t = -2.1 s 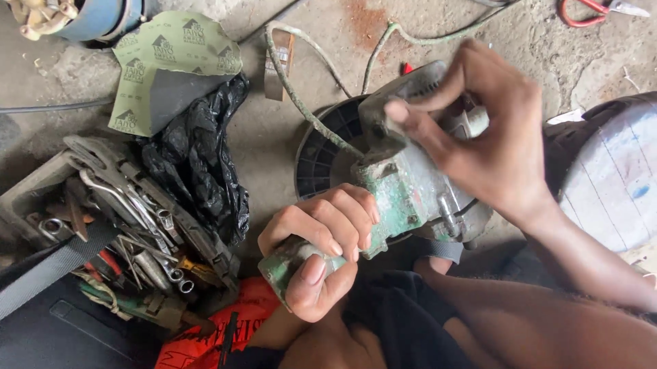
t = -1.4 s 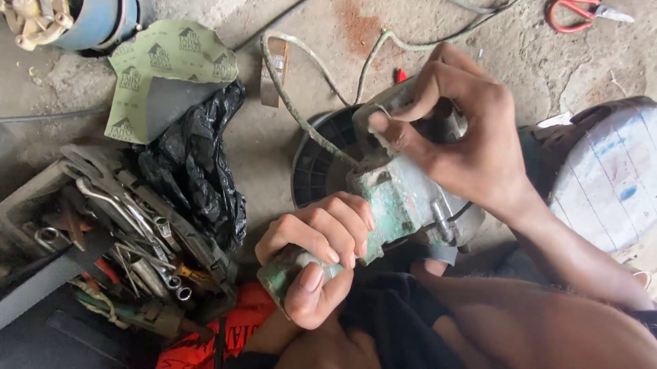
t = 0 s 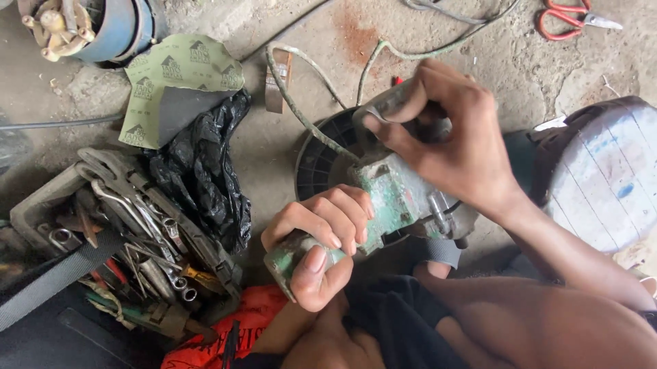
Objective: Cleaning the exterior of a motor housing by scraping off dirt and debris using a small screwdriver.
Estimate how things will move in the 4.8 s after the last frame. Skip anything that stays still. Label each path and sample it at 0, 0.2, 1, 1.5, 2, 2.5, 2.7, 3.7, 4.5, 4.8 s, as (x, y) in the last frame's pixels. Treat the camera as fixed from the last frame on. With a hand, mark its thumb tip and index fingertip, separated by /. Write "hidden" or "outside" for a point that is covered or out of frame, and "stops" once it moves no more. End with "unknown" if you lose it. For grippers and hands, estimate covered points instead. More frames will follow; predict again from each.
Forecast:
green and gray power tool motor housing: (402, 187) (398, 186) (399, 189) (407, 168) (410, 163) (396, 170) (402, 172) (398, 180) stops
small folded piece of sandpaper: (372, 114) (384, 117) (374, 74) (504, 110) (448, 179) (370, 114) (411, 149) (407, 144) (391, 130) (386, 127)
right hand: (374, 123)/(410, 134) (383, 123)/(418, 135) (369, 79)/(407, 84) (505, 108)/(533, 89) (455, 195)/(467, 171) (374, 128)/(405, 132) (413, 161)/(439, 158) (405, 155)/(434, 157) (391, 130)/(425, 140) (385, 129)/(422, 137)

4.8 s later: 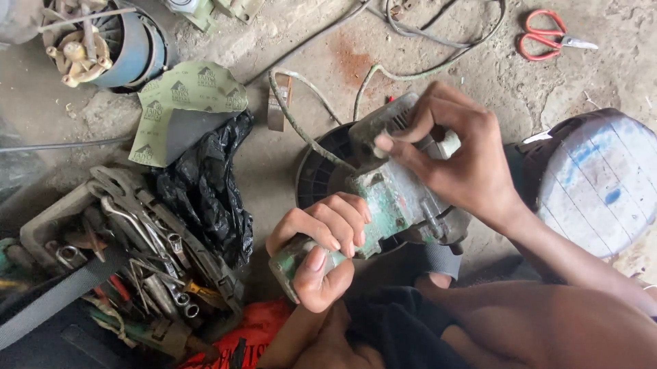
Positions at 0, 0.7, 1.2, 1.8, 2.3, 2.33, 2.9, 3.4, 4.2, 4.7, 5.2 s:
green and gray power tool motor housing: (395, 191) (398, 187) (395, 185) (392, 185) (387, 182) (386, 181) (383, 180) (383, 184) stops
small folded piece of sandpaper: (382, 144) (403, 161) (388, 140) (422, 156) (415, 152) (415, 149) (414, 153) (405, 148) (393, 139) (408, 163) (392, 138)
right hand: (381, 145)/(414, 153) (403, 167)/(434, 172) (388, 140)/(416, 151) (422, 155)/(439, 145) (409, 168)/(419, 147) (409, 167)/(418, 143) (415, 168)/(421, 149) (410, 161)/(416, 146) (400, 151)/(408, 134) (411, 178)/(414, 158) (396, 148)/(407, 132)

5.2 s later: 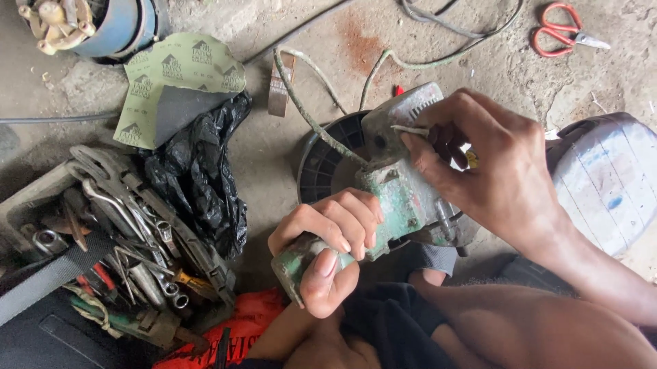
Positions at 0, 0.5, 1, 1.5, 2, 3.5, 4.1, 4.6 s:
green and gray power tool motor housing: (406, 186) (405, 190) (417, 186) (419, 182) (425, 171) (413, 166) (409, 168) (411, 163)
small folded piece of sandpaper: (411, 130) (419, 156) (540, 51) (507, 188) (486, 107) (467, 203) (445, 169) (396, 127)
left hand: (335, 255)/(338, 248) (330, 258)/(335, 252) (333, 266)/(340, 256) (341, 268)/(340, 260) (344, 252)/(348, 243) (337, 240)/(339, 232) stops
right hand: (414, 141)/(428, 125) (421, 167)/(430, 151) (532, 59)/(557, 47) (511, 193)/(519, 166) (473, 124)/(502, 99) (499, 228)/(482, 214) (433, 190)/(445, 165) (388, 136)/(420, 137)

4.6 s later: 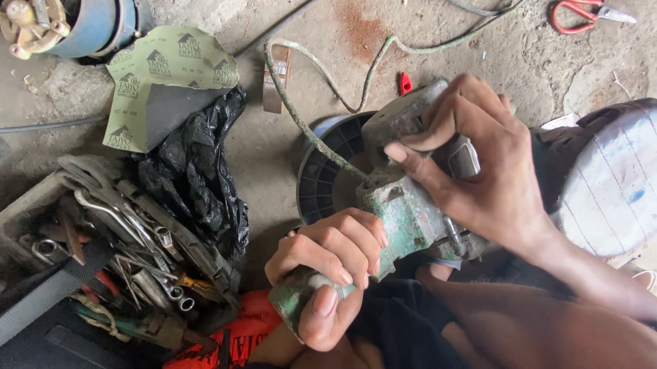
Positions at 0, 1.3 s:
small folded piece of sandpaper: (398, 147) (448, 185)
right hand: (391, 156)/(425, 158) (454, 196)/(474, 174)

